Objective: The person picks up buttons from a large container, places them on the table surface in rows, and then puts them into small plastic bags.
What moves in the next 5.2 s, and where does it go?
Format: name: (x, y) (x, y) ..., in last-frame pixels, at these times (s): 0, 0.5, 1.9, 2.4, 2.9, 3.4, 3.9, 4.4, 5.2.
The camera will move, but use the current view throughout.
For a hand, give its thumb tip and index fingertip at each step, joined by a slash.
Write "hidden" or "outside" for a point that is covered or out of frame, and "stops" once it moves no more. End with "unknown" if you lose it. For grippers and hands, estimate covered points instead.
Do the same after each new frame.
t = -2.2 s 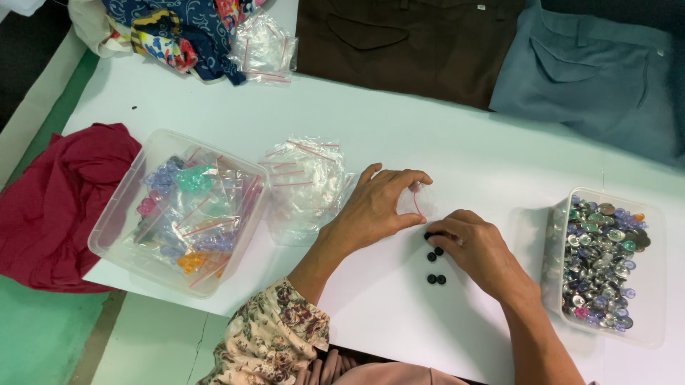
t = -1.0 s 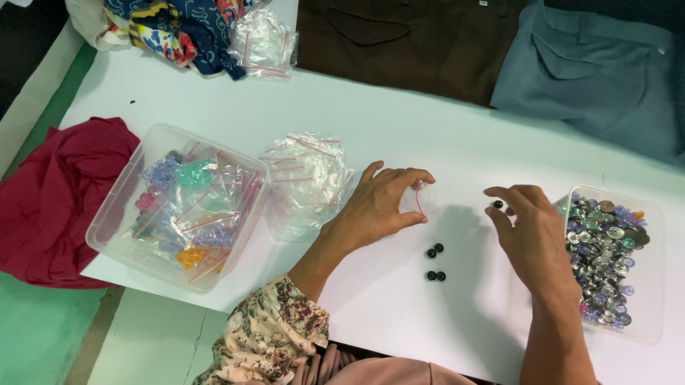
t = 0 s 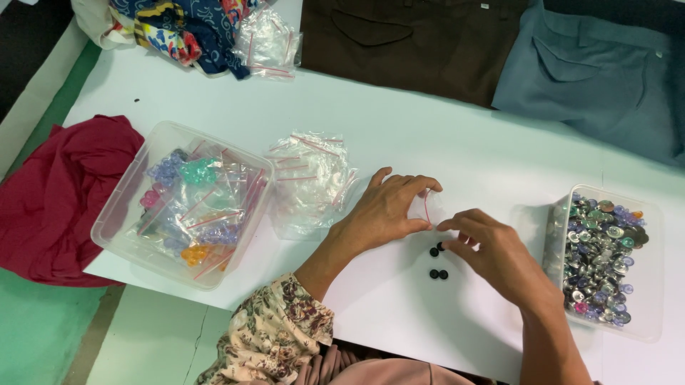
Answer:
small clear zip bag with red seal: (425, 207) (427, 208) (446, 210) (447, 209) (438, 205) (454, 197) (462, 193) stops
pair of black buttons: (439, 274) (439, 274) (477, 263) hidden hidden hidden hidden hidden hidden
left hand: (430, 229)/(437, 188) (431, 231)/(439, 188) (456, 235)/(467, 197) (455, 233)/(472, 195) (434, 188)/(459, 183) (441, 225)/(447, 188) (444, 209)/(442, 205) (451, 217)/(443, 212) (446, 207)/(446, 207)
right hand: (448, 248)/(442, 232) (436, 258)/(429, 248) (476, 272)/(467, 256) (497, 213)/(496, 194) (441, 224)/(445, 206) (454, 211)/(449, 210) (453, 210)/(448, 211) (451, 215)/(449, 225) (456, 211)/(451, 217)

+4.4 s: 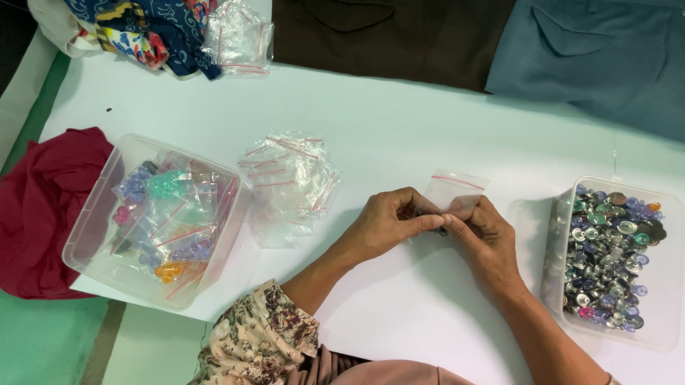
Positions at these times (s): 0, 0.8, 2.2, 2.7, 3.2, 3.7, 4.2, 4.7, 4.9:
small clear zip bag with red seal: (449, 199) (455, 199) (457, 202) (453, 213) (450, 214) (455, 235) (450, 233) (393, 256) (272, 281)
left hand: (442, 222)/(435, 216) (437, 210)/(438, 209) (441, 218)/(437, 214) (436, 204)/(431, 203) (433, 209)/(432, 205) (453, 226)/(451, 210) (445, 213)/(442, 211) (402, 232)/(396, 230) (295, 241)/(295, 236)
right hand: (445, 218)/(443, 227) (449, 213)/(445, 219) (448, 217)/(450, 218) (443, 222)/(446, 225) (467, 215)/(466, 204) (472, 215)/(467, 216) (475, 215)/(471, 214) (450, 216)/(449, 220) (353, 210)/(355, 215)

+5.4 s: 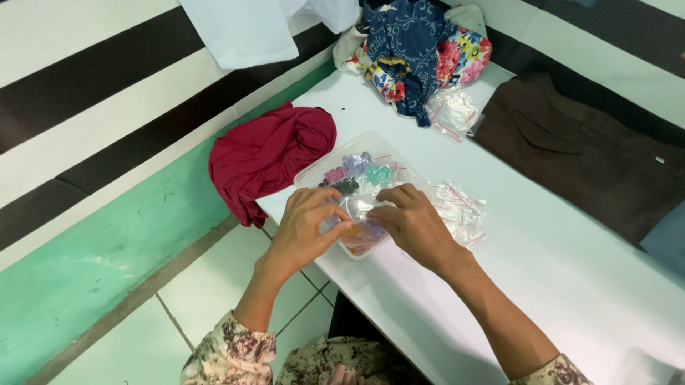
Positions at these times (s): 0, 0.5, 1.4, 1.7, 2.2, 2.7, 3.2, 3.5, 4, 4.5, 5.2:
small clear zip bag with red seal: (351, 199) (337, 244) stops
pair of translucent purple buttons: hidden hidden hidden hidden hidden hidden hidden outside (533, 354) (534, 358) (535, 364)
left hand: (350, 225)/(345, 220) (415, 261)/(418, 246) outside outside outside outside outside outside (520, 347)/(522, 343) (577, 384)/(584, 375) outside
right hand: (382, 217)/(374, 213) (434, 272)/(429, 252) outside outside outside outside outside outside (538, 370)/(541, 357) outside outside

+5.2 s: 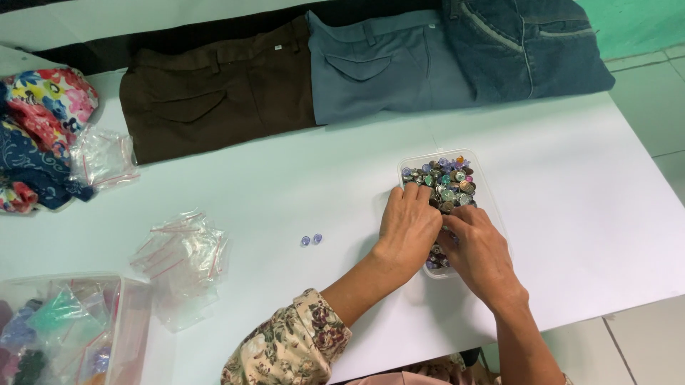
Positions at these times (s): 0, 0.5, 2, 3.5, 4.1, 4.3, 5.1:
pair of translucent purple buttons: hidden (411, 223) (323, 267) stops
left hand: (419, 225)/(421, 223) (397, 225)/(391, 224) (435, 240)/(438, 246) (320, 309)/(319, 290) (417, 249)/(427, 248) (425, 243)/(433, 234) (380, 228)/(372, 222)
right hand: (440, 237)/(442, 226) (417, 229)/(413, 215) (463, 251)/(459, 238) (332, 301)/(326, 288) (475, 246)/(476, 236) (470, 248)/(470, 237) (396, 228)/(394, 220)

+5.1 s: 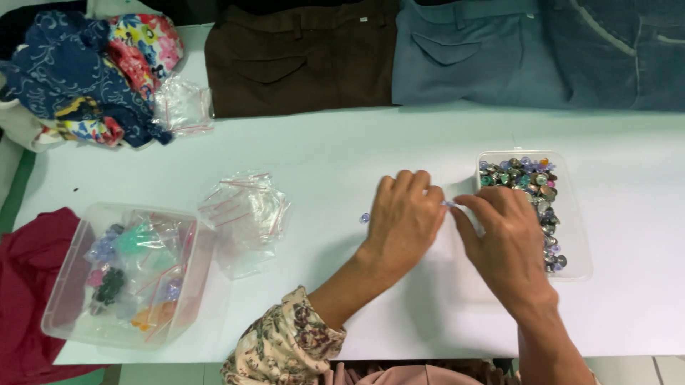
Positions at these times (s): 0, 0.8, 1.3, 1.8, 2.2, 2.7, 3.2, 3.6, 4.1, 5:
small clear zip bag with red seal: hidden hidden hidden hidden hidden hidden hidden (229, 239) (232, 246) (355, 199)
pair of translucent purple buttons: (447, 203) (397, 199) (373, 197) stops
pair of translucent purple buttons: hidden hidden hidden (509, 165) (408, 264) (378, 292) (390, 298) stops
left hand: (439, 209)/(433, 200) (384, 181)/(384, 174) (487, 161)/(489, 164) (487, 170)/(491, 171) (388, 272)/(384, 263) (367, 302)/(366, 285) (235, 277)/(234, 269) (235, 283)/(235, 278) (222, 285)/(214, 271) (355, 198)/(352, 194)
right hand: (455, 211)/(456, 202) (396, 192)/(394, 180) (525, 155)/(522, 153) (524, 168)/(523, 162) (432, 267)/(434, 254) (380, 297)/(385, 283) (296, 261)/(296, 254) (230, 241)/(232, 212) (238, 236)/(239, 232) (370, 208)/(366, 196)

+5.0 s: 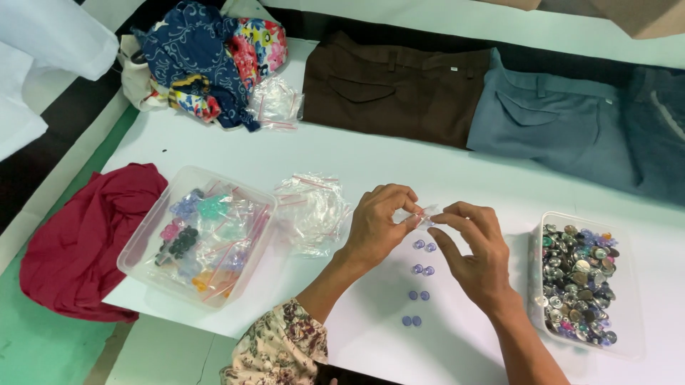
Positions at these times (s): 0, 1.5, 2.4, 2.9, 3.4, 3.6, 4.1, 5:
small clear zip bag with red seal: (422, 218) (409, 223) (409, 226) (405, 230) (407, 231) (399, 226) stops
pair of translucent purple buttons: (425, 246) (425, 246) (432, 244) (438, 231) hidden hidden hidden hidden
left hand: (419, 219)/(419, 214) (418, 249)/(418, 209) (417, 250)/(417, 211) (416, 252)/(415, 215) (416, 256)/(414, 223) (411, 248)/(408, 217) stops
right hand: (434, 229)/(436, 218) (434, 227)/(433, 218) (437, 252)/(431, 230) (433, 240)/(431, 225) (439, 236)/(437, 227) (432, 254)/(427, 241) (421, 273)/(411, 273) (425, 277)/(418, 265)

